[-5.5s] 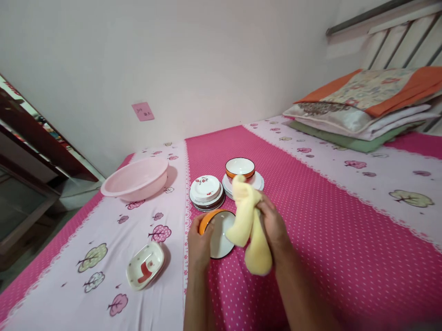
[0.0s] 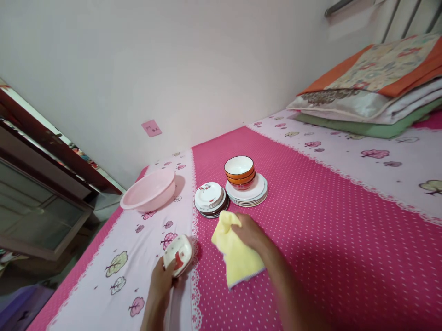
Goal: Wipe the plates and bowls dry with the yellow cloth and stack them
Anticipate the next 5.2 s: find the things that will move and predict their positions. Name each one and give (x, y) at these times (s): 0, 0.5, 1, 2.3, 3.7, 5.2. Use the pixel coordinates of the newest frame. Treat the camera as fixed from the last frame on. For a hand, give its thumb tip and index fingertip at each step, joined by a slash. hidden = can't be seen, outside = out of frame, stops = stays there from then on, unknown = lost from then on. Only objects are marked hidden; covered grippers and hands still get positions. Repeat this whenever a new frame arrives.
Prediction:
yellow cloth: (235, 248) (248, 237) (248, 238) (233, 228) hidden (255, 235)
small square dish with red-scarf bear print: (178, 255) (221, 240) (203, 224) (206, 228) (213, 225) (207, 231)
left hand: (180, 257)/(176, 258) (215, 239)/(215, 240) (197, 222)/(199, 221) (201, 220)/(210, 212) (216, 225)/(218, 209) (191, 225)/(203, 216)
right hand: (233, 226)/(230, 219) (249, 215)/(249, 205) (251, 218)/(248, 212) (239, 207)/(246, 208) unknown

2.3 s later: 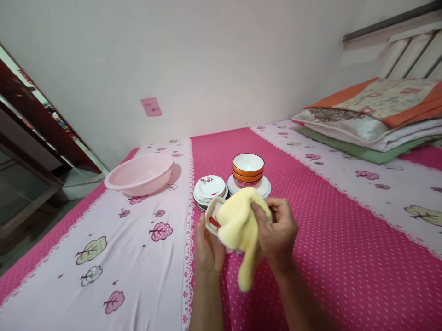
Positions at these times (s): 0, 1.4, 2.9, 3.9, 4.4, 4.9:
yellow cloth: (243, 225) hidden (257, 235) (245, 259) (244, 259) (247, 270)
small square dish with red-scarf bear print: (217, 221) (228, 219) (212, 225) (229, 221) stops
left hand: (206, 212)/(216, 204) (227, 219)/(225, 203) (192, 216)/(205, 208) (232, 217)/(240, 220) (232, 218)/(229, 233) (237, 222)/(227, 241)

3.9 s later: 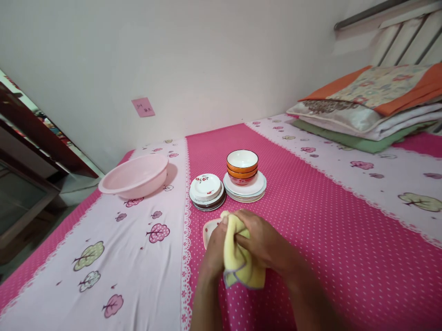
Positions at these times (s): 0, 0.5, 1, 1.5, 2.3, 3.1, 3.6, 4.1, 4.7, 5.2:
yellow cloth: (240, 256) (239, 256) (243, 267) (244, 262) (240, 271) (232, 254) (247, 253) (242, 247) (249, 243) (239, 232)
small square dish with red-scarf bear print: (224, 219) (223, 220) (223, 222) (223, 224) (221, 235) (212, 221) (226, 227) (220, 220) (225, 225) (221, 213)
left hand: (226, 215)/(235, 218) (226, 216)/(224, 231) (231, 220)/(222, 239) (225, 217)/(218, 237) (231, 223)/(220, 241) (195, 216)/(206, 232) (221, 217)/(223, 232) (210, 215)/(210, 220) (229, 222)/(229, 217) (223, 216)/(226, 207)
right hand: (236, 233)/(229, 223) (232, 231)/(229, 233) (233, 240)/(229, 238) (234, 235)/(233, 235) (236, 247)/(227, 243) (226, 229)/(218, 217) (237, 232)/(231, 225) (232, 227)/(225, 216) (247, 227)/(235, 215) (237, 217)/(232, 207)

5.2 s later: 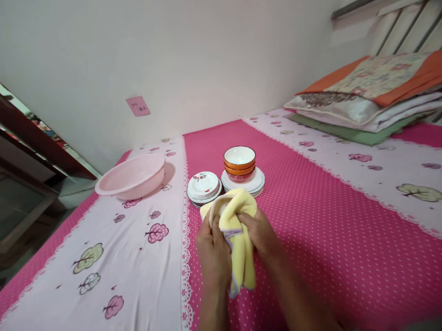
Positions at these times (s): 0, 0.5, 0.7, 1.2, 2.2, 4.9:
yellow cloth: (237, 230) (245, 237) (244, 227) (251, 219) (248, 244) hidden
small square dish with red-scarf bear print: (218, 211) (226, 221) (221, 212) (217, 211) (225, 220) hidden
left hand: (220, 214)/(223, 205) (225, 223)/(232, 211) (222, 215)/(224, 206) (215, 214)/(210, 203) (220, 227)/(216, 216) unknown
right hand: (234, 215)/(230, 205) (244, 223)/(232, 214) (241, 212)/(234, 199) (251, 199)/(249, 196) (248, 227)/(242, 235) unknown

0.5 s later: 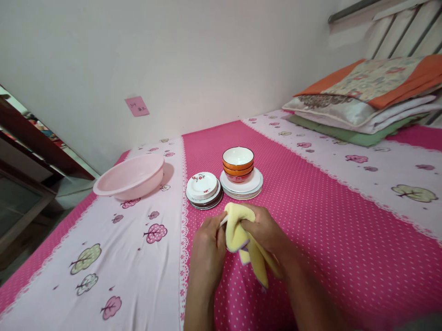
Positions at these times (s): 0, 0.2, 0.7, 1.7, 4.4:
yellow cloth: (243, 237) (242, 227) (249, 219) (246, 244) hidden
small square dish with red-scarf bear print: (224, 222) (220, 212) (215, 211) (223, 221) hidden
left hand: (223, 223)/(230, 211) (220, 215)/(222, 207) (213, 214)/(208, 203) (218, 227)/(215, 217) unknown
right hand: (242, 223)/(230, 214) (239, 212)/(233, 199) (249, 200)/(247, 197) (245, 227)/(240, 235) unknown

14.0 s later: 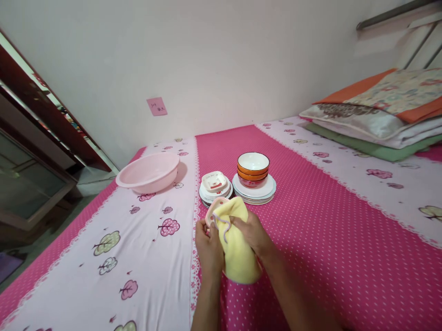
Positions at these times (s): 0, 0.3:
yellow cloth: (237, 242) (247, 247)
small square pink dish with black and red cartoon print: (216, 212) (225, 216)
left hand: (216, 219)/(215, 224) (226, 223)/(218, 215)
right hand: (228, 218)/(227, 210) (239, 224)/(231, 214)

